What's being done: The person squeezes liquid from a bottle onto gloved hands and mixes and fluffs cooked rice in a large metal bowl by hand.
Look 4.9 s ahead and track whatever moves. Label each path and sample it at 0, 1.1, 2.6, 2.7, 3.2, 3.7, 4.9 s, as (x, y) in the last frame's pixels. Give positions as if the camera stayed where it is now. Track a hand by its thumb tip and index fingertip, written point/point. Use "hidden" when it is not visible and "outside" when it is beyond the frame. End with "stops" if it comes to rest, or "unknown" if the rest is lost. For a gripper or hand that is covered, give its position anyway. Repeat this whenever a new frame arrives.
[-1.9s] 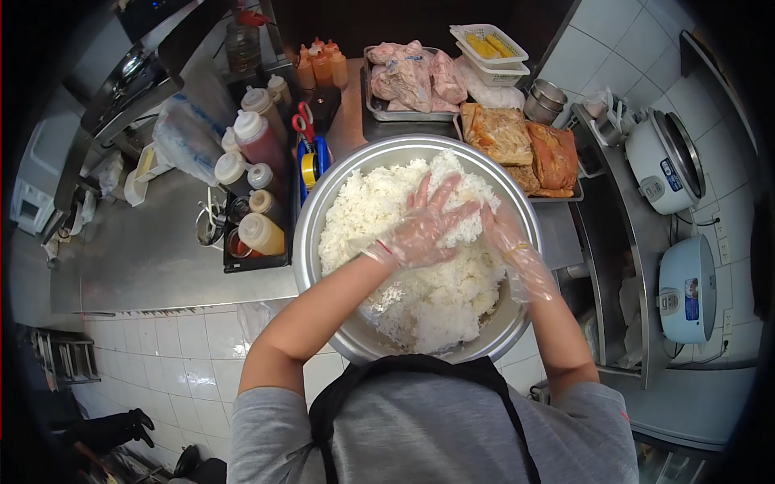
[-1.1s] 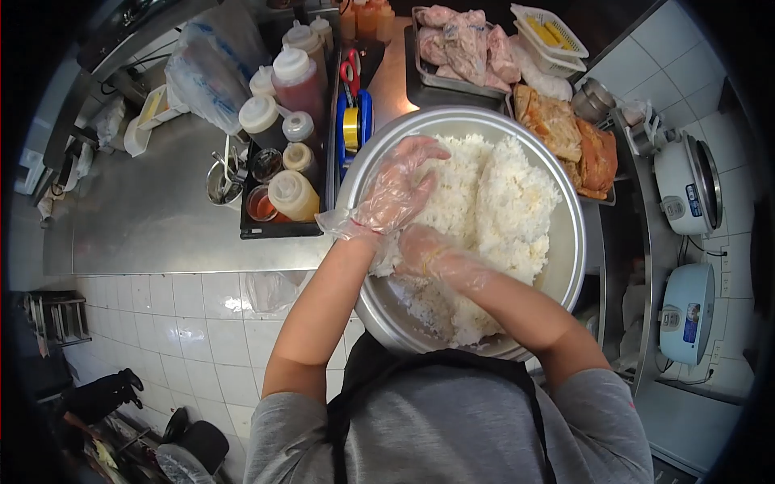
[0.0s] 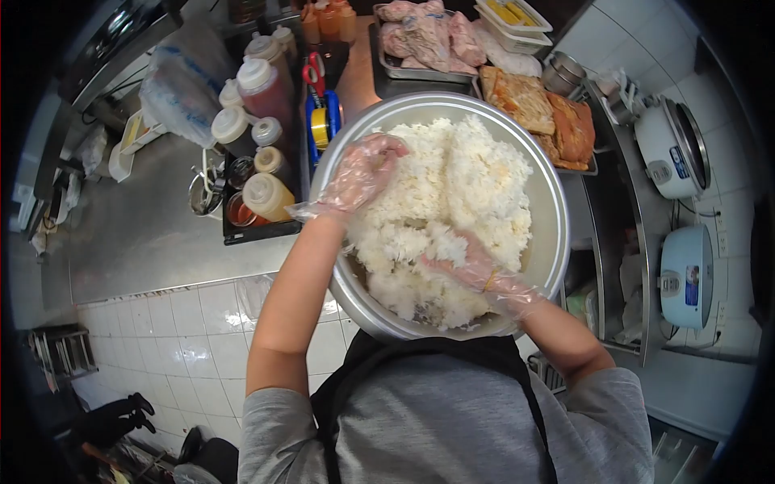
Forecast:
cooked white rice: (441, 218) (453, 213) (457, 220) (457, 222) (453, 223) (441, 216) (457, 218)
left hand: (395, 157)/(402, 153) (453, 326)/(435, 290) (442, 284)/(451, 246) (442, 271)/(451, 227) (427, 234)/(438, 213) (440, 243)/(428, 193) (447, 243)/(446, 211)
right hand: (424, 270)/(429, 236) (475, 291)/(482, 252) (455, 289)/(451, 248) (456, 280)/(451, 246) (466, 295)/(472, 247) (442, 310)/(455, 290) (432, 255)/(433, 231)

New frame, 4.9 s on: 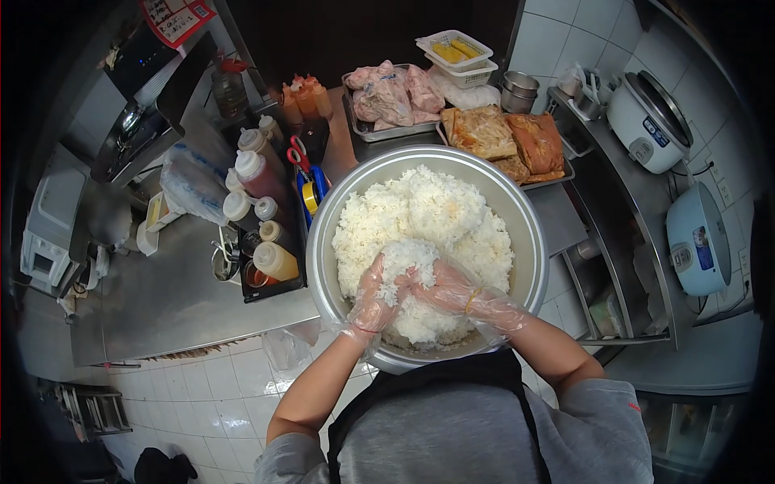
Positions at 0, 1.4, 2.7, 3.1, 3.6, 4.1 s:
cooked white rice: (421, 252) (424, 252) (430, 253) (437, 251) stops
left hand: (413, 274)/(408, 248) (385, 272)/(368, 245) (402, 246)/(394, 241) (396, 292)/(394, 245) (441, 327)/(427, 262) (427, 311)/(434, 266)
right hand: (406, 286)/(409, 268) (410, 311)/(397, 270) (399, 321)/(400, 310) (428, 298)/(428, 288) (438, 291)/(453, 263) (433, 292)/(447, 266)

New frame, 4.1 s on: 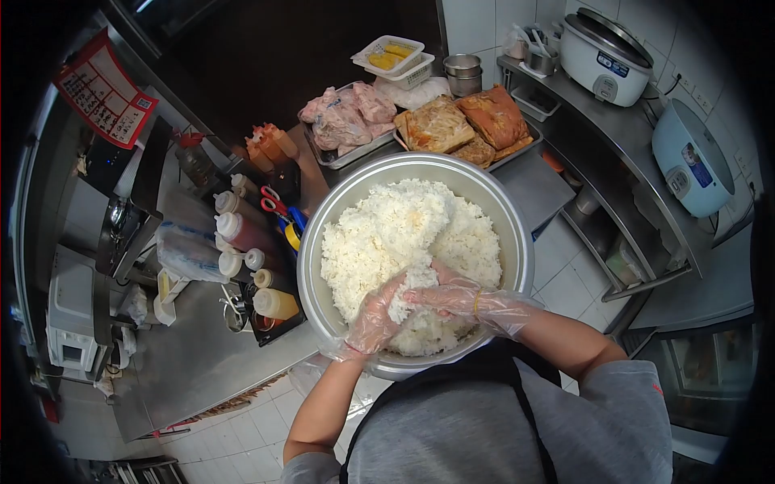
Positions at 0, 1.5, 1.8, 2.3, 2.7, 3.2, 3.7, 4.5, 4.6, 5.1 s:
cooked white rice: (411, 261) (409, 264) (405, 263) (397, 263) (393, 267) (388, 268) (393, 264) (385, 253) (384, 257) (387, 265)
left hand: (414, 315)/(407, 272) (424, 216)/(409, 202) (419, 219)/(396, 208) (392, 234)/(389, 218) (386, 239)/(361, 199) (379, 232)/(366, 205) (403, 250)/(398, 235) (418, 242)/(413, 243) (419, 248)/(412, 246) (438, 295)/(422, 238)
right hand: (405, 298)/(426, 268) (428, 257)/(415, 205) (430, 250)/(419, 213) (405, 257)/(398, 236) (394, 215)/(390, 199) (395, 238)/(406, 192) (427, 250)/(439, 235) (422, 251)/(413, 236) (420, 251)/(411, 237) (414, 243)/(414, 235)

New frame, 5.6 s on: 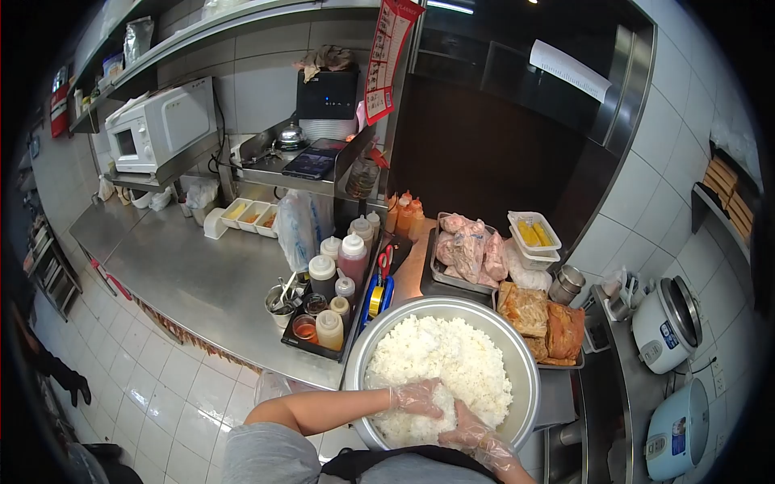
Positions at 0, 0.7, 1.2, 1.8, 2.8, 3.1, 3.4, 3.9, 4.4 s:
cooked white rice: (438, 378) (439, 380) (436, 382) (432, 377) (428, 381) (425, 379) (419, 376) (441, 374) (460, 395)
left hand: (439, 416)/(442, 390) (447, 392)/(452, 369) (446, 376)/(449, 364) (447, 400)/(456, 369) (453, 381)/(434, 344) (457, 411)/(454, 342) (451, 396)/(443, 331) (459, 377)/(456, 330) (460, 385)/(474, 336)
right hand: (439, 440)/(449, 402) (446, 423)/(464, 382) (418, 403)/(455, 359) (432, 407)/(457, 372) (459, 390)/(472, 378) (470, 374)/(472, 372) (456, 368)/(468, 350) (453, 359)/(467, 352) (435, 357)/(459, 342)

